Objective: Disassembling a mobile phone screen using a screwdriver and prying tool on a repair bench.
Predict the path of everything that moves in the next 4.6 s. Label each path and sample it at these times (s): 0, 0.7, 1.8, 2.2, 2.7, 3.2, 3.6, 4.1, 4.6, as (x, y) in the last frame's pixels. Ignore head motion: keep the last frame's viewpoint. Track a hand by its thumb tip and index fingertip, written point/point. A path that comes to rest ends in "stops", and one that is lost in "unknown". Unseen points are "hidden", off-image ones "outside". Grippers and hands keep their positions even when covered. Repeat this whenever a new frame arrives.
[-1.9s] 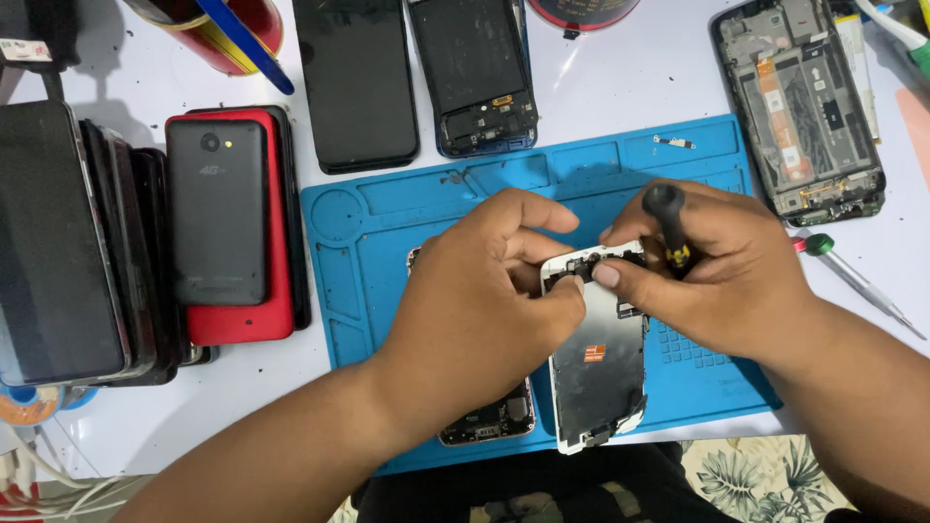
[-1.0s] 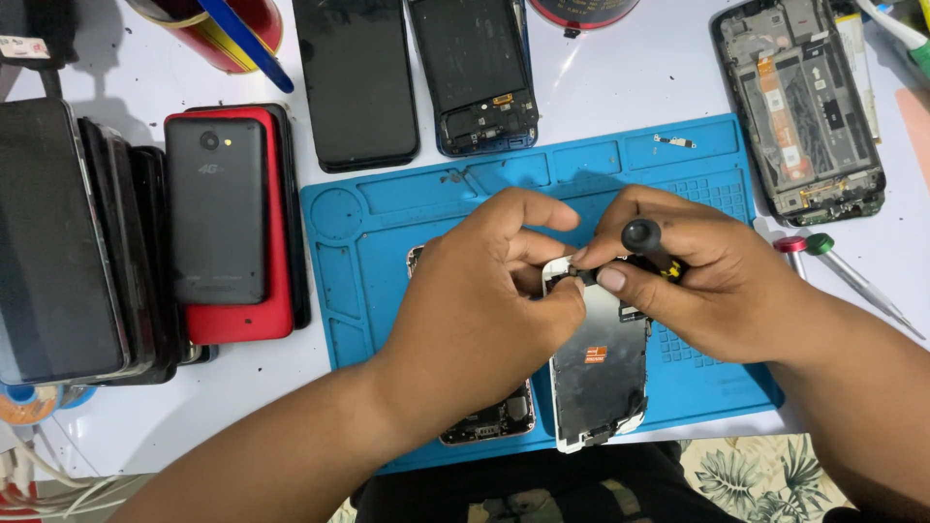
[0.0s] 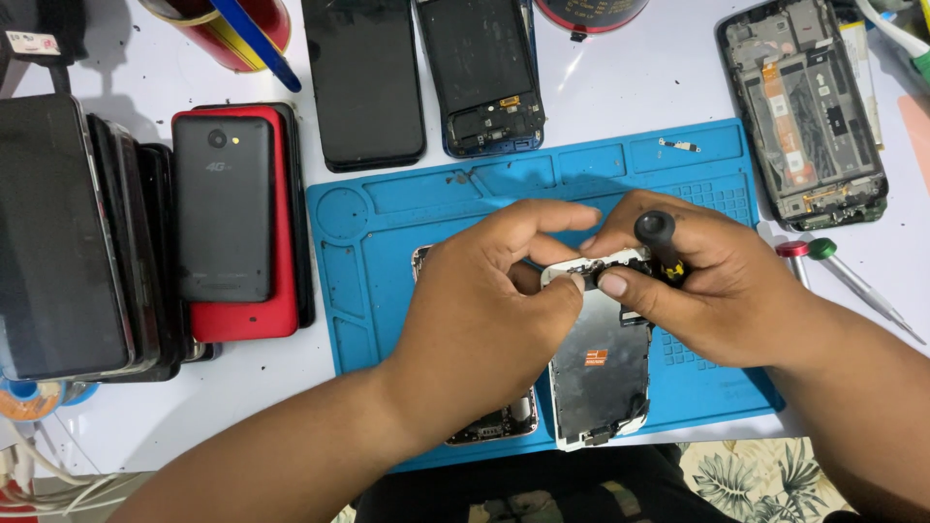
white phone screen assembly: (597, 352) (608, 348) (610, 340) (601, 345) (608, 348) (590, 295) (590, 310) (593, 327) (607, 325)
black and yellow screwdriver: (667, 257) (671, 274) (649, 281) (627, 284) (645, 296) (691, 249) (626, 297) (628, 295) (707, 233)
left hand: (567, 279)/(595, 221) (606, 295)/(583, 224) (598, 281)/(586, 218) (564, 290)/(576, 228) (554, 306)/(560, 333) (631, 431)/(666, 378) (625, 408)/(657, 383) (615, 444)/(606, 405) (602, 355)/(576, 297)
right hand: (611, 277)/(585, 249) (623, 270)/(605, 257) (635, 258)/(594, 247) (621, 267)/(576, 258) (642, 281)/(589, 260) (658, 221)/(632, 212) (623, 279)/(587, 263) (617, 288)/(591, 257) (656, 220)/(679, 252)

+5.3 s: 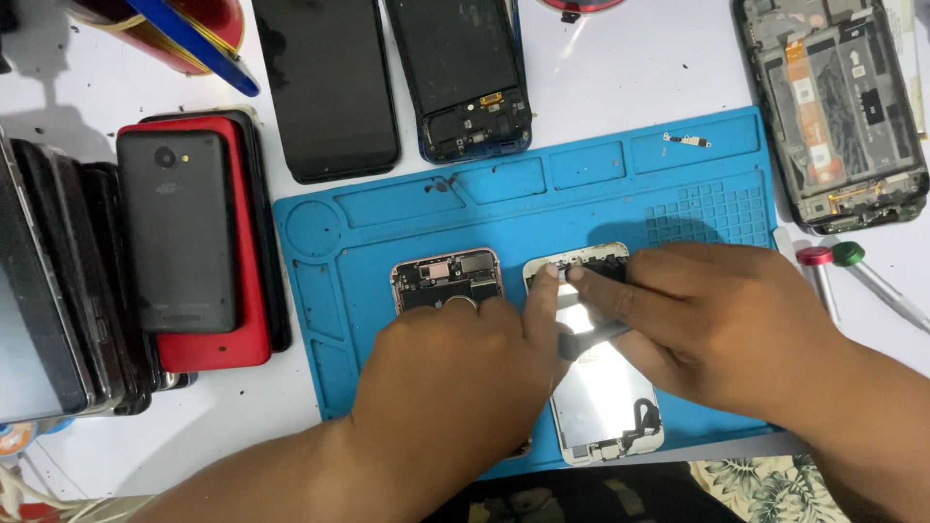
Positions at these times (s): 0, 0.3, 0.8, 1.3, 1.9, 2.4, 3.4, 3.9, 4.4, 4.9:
left hand: (509, 331)/(544, 275) (549, 334)/(541, 273) (537, 364)/(539, 272) (473, 309)/(525, 265) (482, 299)/(544, 257) (487, 301)/(524, 282) (477, 292)/(503, 287) (483, 301)/(525, 264) (468, 302)/(520, 279) (531, 327)/(502, 294)
right hand: (607, 320)/(583, 284) (609, 320)/(575, 283) (607, 321)/(575, 283) (604, 316)/(575, 280) (603, 325)/(575, 278) (602, 324)/(576, 283) (600, 310)/(561, 256) (584, 312)/(560, 265) (587, 310)/(568, 268) (593, 311)/(574, 277)

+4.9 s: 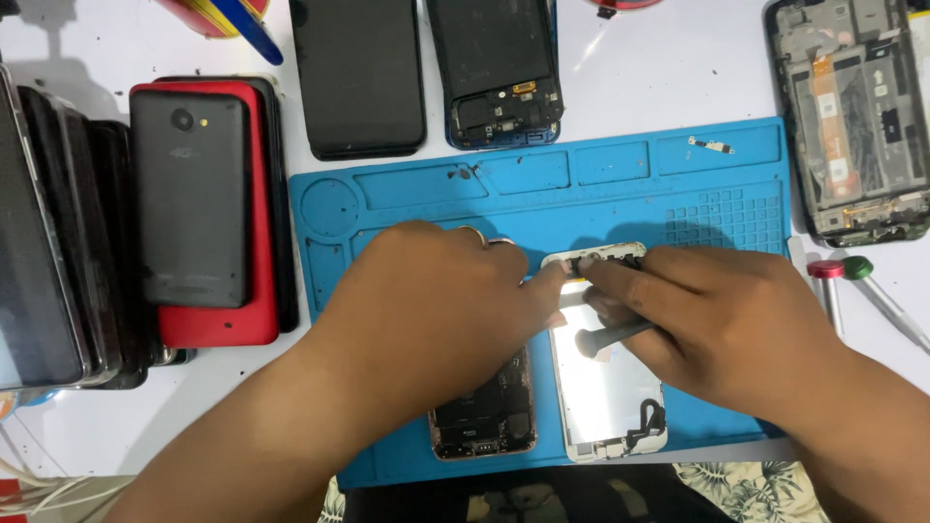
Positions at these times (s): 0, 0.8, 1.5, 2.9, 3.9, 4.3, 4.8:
white phone screen assembly: (606, 356) (605, 353) (605, 359) (608, 354) (682, 359) (692, 373) (707, 380)
black and yellow screwdriver: (625, 330) (617, 326) (621, 339) (702, 286) (851, 304) (855, 334) (865, 355)
left hand: (548, 322)/(522, 287) (509, 300)/(518, 285) (545, 310)/(519, 282) (559, 341)/(526, 287) (665, 381)/(698, 340) (663, 398)/(700, 357) (663, 413)/(701, 355)
right hand: (609, 309)/(593, 274) (613, 315)/(580, 273) (609, 321)/(578, 280) (653, 293)/(641, 251) (739, 345)/(780, 312) (742, 359)/(792, 330) (750, 372)/(811, 349)

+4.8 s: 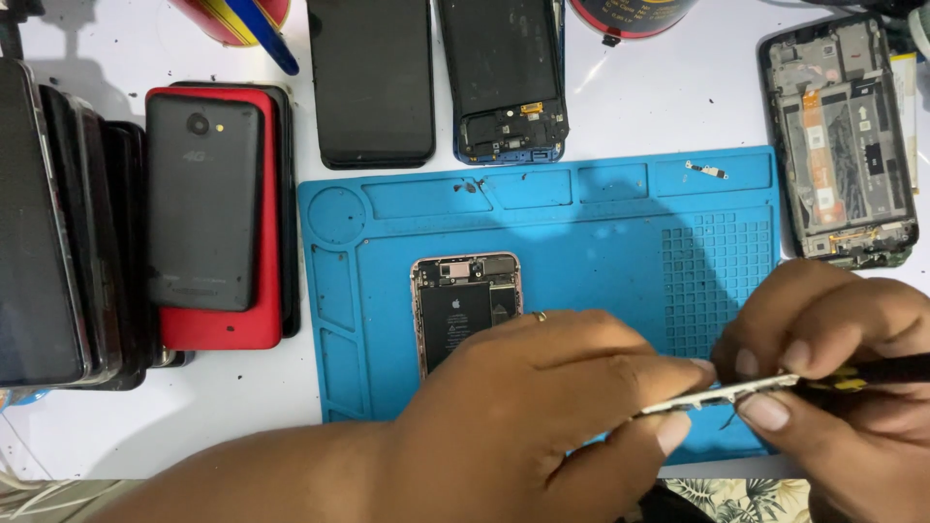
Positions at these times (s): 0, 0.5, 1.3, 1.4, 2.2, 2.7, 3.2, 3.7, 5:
white phone screen assembly: (708, 397) (680, 365) (685, 368) stops
black and yellow screwdriver: (854, 376) (908, 369) (788, 443) (786, 443) (780, 452) (776, 454) (769, 460) (772, 457) (772, 451)
left hand: (670, 427)/(704, 372) (645, 383)/(678, 326) (650, 398)/(686, 328) (647, 397)/(685, 327) (632, 396)/(678, 332) (614, 407)/(668, 333) (598, 401)/(663, 337) (603, 401)/(663, 341) (616, 405)/(666, 338)
right hand: (745, 390)/(804, 369) (890, 409)/(925, 436) (851, 452)/(777, 389) (845, 453)/(775, 389) (824, 476)/(757, 397) (819, 483)/(758, 403) (807, 497)/(790, 481) (802, 487)/(760, 421) (822, 474)/(757, 410)

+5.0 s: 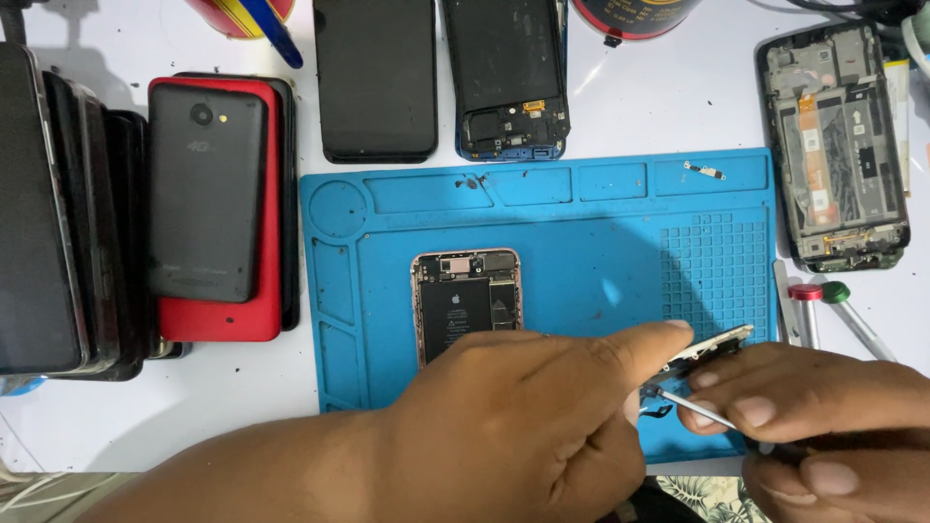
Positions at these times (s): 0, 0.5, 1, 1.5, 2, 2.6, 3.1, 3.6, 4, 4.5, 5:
black and yellow screwdriver: (766, 446) (763, 451) (766, 451) (767, 455) (758, 450) (768, 447) (766, 453) (768, 455) (764, 457) (786, 446) (780, 447)
right hand: (815, 468)/(752, 406) (790, 481)/(763, 433) (816, 479)/(764, 422) (810, 480)/(762, 433) (785, 488)/(760, 441) (804, 477)/(781, 446) (808, 476)/(757, 429) (810, 478)/(756, 432) (795, 480)/(745, 419) (827, 462)/(765, 390) (825, 466)/(758, 393)

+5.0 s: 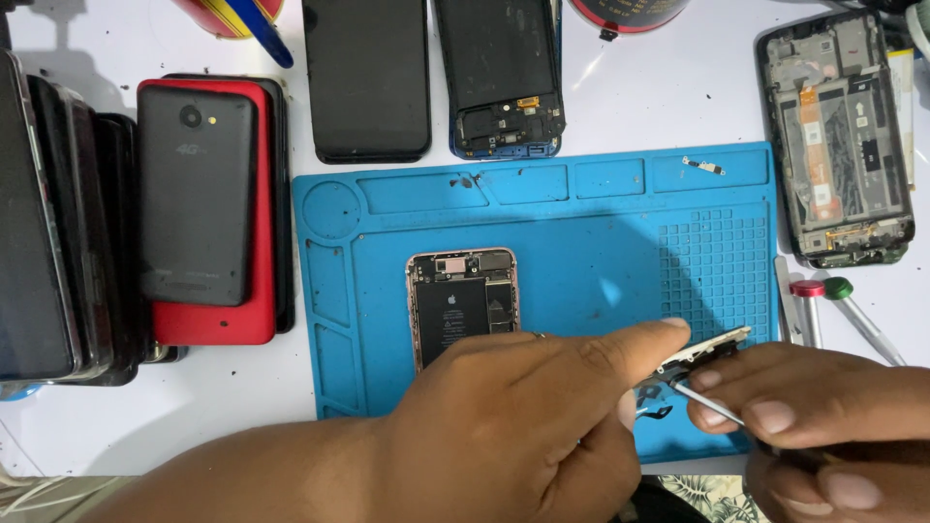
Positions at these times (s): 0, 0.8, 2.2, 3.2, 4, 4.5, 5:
black and yellow screwdriver: (780, 449) (773, 465) (767, 463) (766, 463) (762, 467) (763, 465) (756, 470)
right hand: (826, 467)/(758, 393) (823, 484)/(751, 416) (805, 488)/(757, 441) (807, 483)/(753, 426) (778, 488)/(749, 437) (794, 483)/(743, 421) (784, 482)/(728, 411)

